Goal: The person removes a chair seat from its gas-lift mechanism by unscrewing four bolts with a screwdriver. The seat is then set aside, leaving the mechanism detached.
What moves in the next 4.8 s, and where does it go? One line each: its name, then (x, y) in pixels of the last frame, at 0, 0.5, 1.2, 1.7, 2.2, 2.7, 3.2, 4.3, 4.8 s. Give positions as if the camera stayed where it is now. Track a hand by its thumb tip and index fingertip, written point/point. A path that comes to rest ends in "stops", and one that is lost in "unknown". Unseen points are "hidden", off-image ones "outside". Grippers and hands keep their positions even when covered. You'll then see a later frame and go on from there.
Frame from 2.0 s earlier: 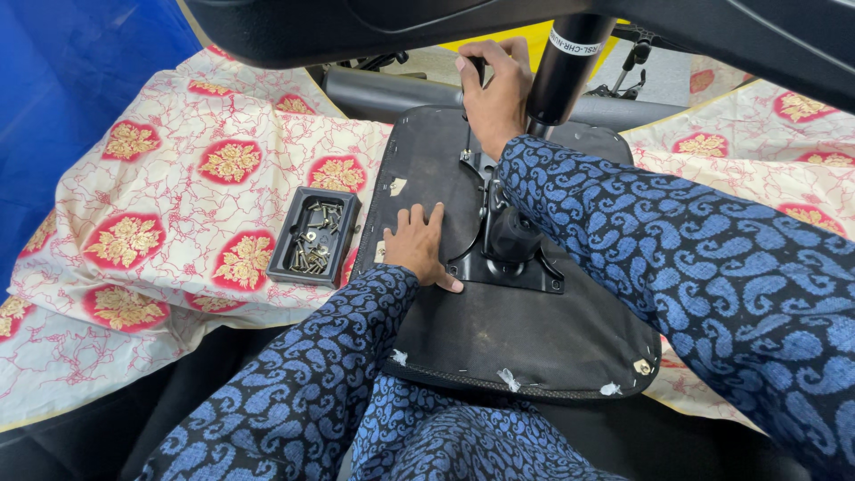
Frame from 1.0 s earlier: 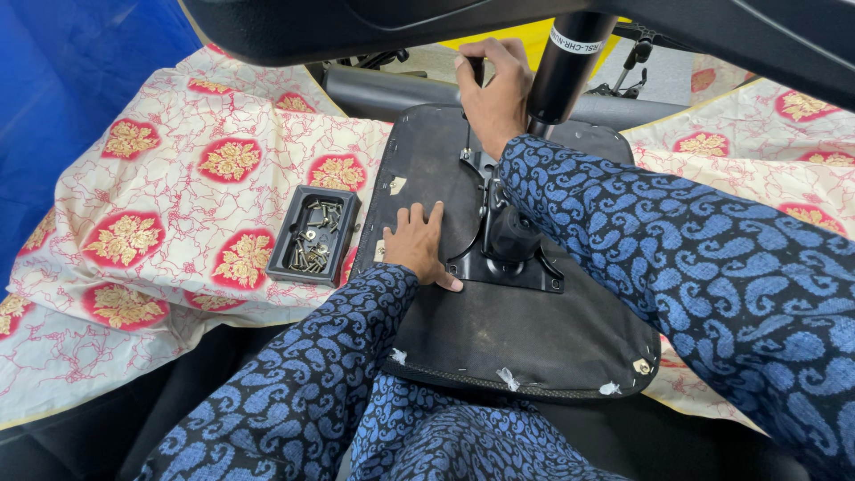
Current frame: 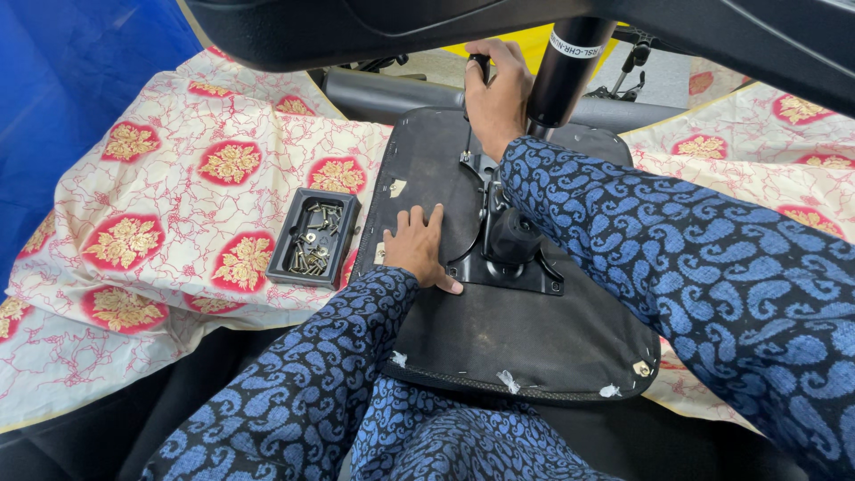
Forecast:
black-handled screwdriver: (476, 87) (475, 88) (475, 89) (473, 90) (463, 102) (497, 153) (628, 206) (709, 285) (711, 273)
right hand: (471, 61)/(471, 50) (465, 64)/(470, 51) (469, 67)/(471, 53) (462, 74)/(467, 58) (447, 100)/(444, 74) (528, 137)/(538, 120) (697, 221)/(684, 222) (729, 301)/(734, 325) (587, 224)/(584, 242)

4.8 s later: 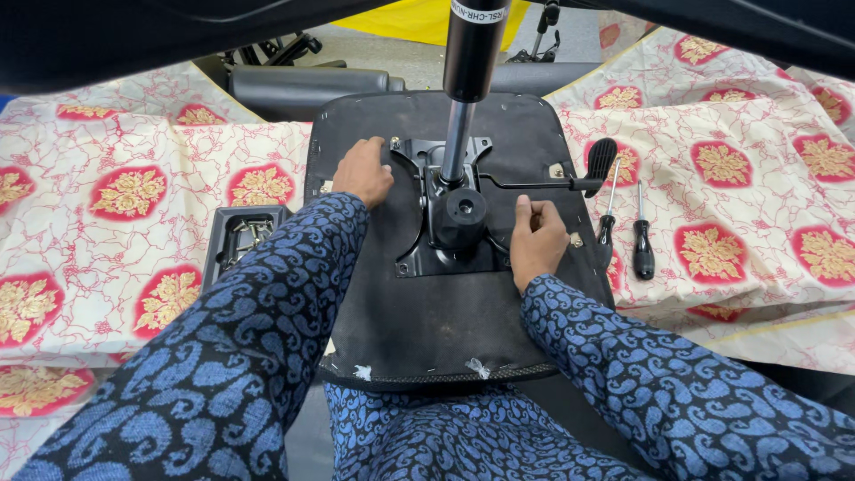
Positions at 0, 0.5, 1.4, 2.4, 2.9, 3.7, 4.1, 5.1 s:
metal bolt with washer: (395, 142) (394, 138) (395, 138) (391, 137) (394, 137) (393, 136) (393, 136) (426, 193)
left hand: (388, 168)/(380, 143) (389, 154)/(391, 132) (383, 136)/(385, 125) (377, 140)/(378, 124) (378, 136)/(390, 134) (382, 138)/(388, 139) (389, 131)/(393, 130) (418, 192)/(423, 198)
right hand: (524, 198)/(524, 215) (512, 201)/(516, 219) (508, 199)/(514, 217) (509, 199)/(515, 218) (509, 200)/(515, 218) (508, 200)/(513, 217) (509, 200)/(515, 217) (471, 199)/(473, 172)

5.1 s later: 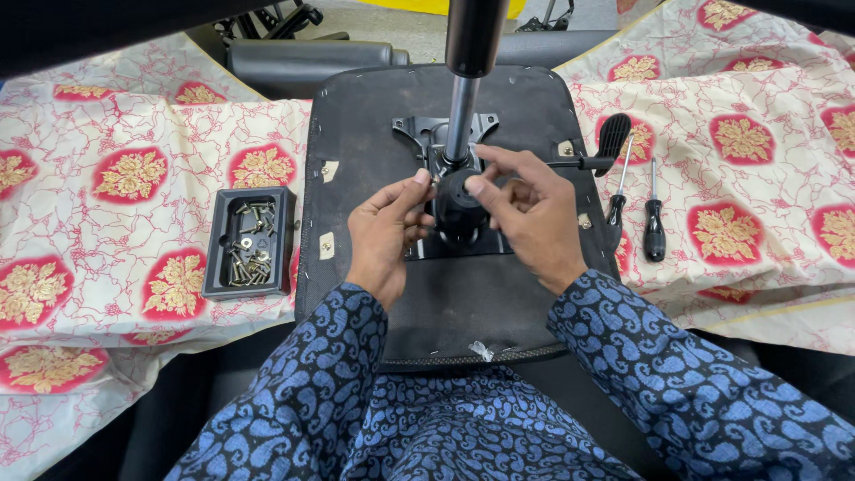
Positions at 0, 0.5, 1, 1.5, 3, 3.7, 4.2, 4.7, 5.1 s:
chair gas-lift mechanism with wheeled base: (461, 118) (461, 118) (461, 118) (461, 118) (474, 111) (484, 105) (554, 84) (687, 60) (788, 63)
metal bolt with washer: (430, 179) (460, 180) (466, 189) hidden hidden hidden hidden hidden hidden
left hand: (422, 178)/(427, 184) (445, 184)/(462, 197) (453, 186)/(477, 206) (305, 233)/(319, 243) (506, 81)/(471, 54) (531, 48)/(505, 16) (611, 10)/outside outside outside
right hand: (479, 186)/(481, 156) (457, 196)/(453, 173) (455, 198)/(466, 187) (525, 208)/(520, 220) (444, 212)/(497, 171) (464, 197)/(501, 162) (535, 174)/(577, 136) (639, 150)/(703, 119) (727, 150)/(790, 133)

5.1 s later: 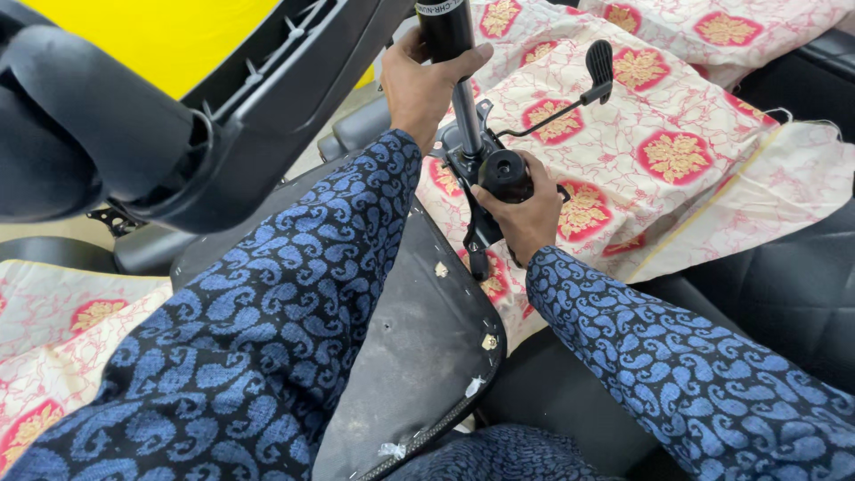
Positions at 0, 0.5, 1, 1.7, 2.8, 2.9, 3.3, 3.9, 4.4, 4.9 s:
black-handled screwdriver: (474, 244) (474, 244) (474, 244) (474, 244) (474, 244) (474, 244) (474, 244) (474, 244) (474, 244) (427, 211)
chair gas-lift mechanism with wheeled base: (466, 116) (502, 94) (503, 97) (505, 95) (448, 111) stops
left hand: (484, 56)/(456, 37) (516, 34)/(493, 26) (516, 38)/(494, 28) (514, 39)/(499, 28) (336, 232)/(332, 215) (300, 264)/(296, 245) (218, 320)/(195, 291) (223, 339)/(198, 311) (240, 341)/(215, 319) (241, 340)/(216, 322)
right hand: (475, 190)/(511, 156) (510, 161)/(543, 134) (510, 160)/(536, 136) (509, 159)/(535, 136) (464, 217)/(473, 199) (437, 223)/(441, 203) (338, 265)/(341, 237) (355, 296)/(354, 278) (434, 246)/(451, 230) (433, 226)/(448, 220)

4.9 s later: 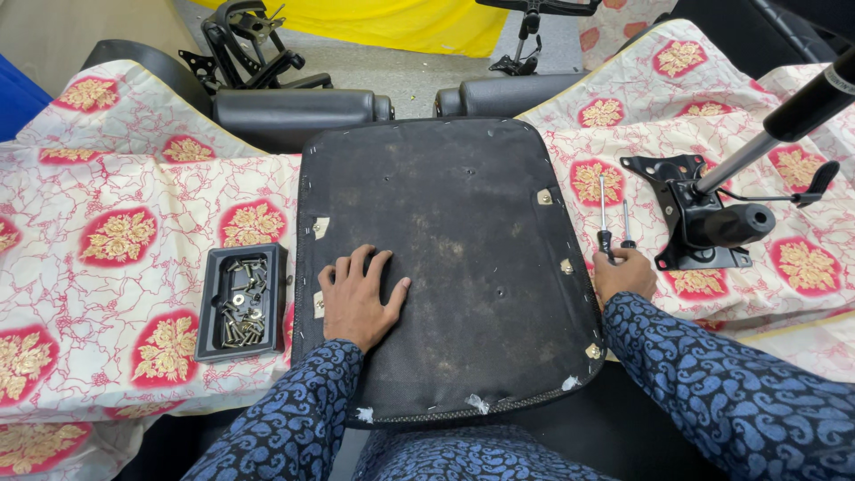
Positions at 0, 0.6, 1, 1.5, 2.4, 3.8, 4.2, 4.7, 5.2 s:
black-handled screwdriver: (604, 237) (520, 208) (432, 234) (377, 257) (319, 337) (323, 348) (335, 348) (330, 356) (329, 361)
left hand: (404, 283)/(384, 254) (405, 278)/(375, 245) (407, 296)/(393, 276) (381, 311)/(370, 295) (311, 375)/(294, 356) (312, 383)/(302, 360) stops
right hand: (598, 253)/(615, 254) (552, 185)/(577, 161) (440, 193)/(452, 156) (362, 258)/(375, 188) (314, 325)/(324, 253) (320, 341)/(325, 260) (335, 339)/(347, 268) (334, 351)/(342, 283) (333, 357)/(342, 291)

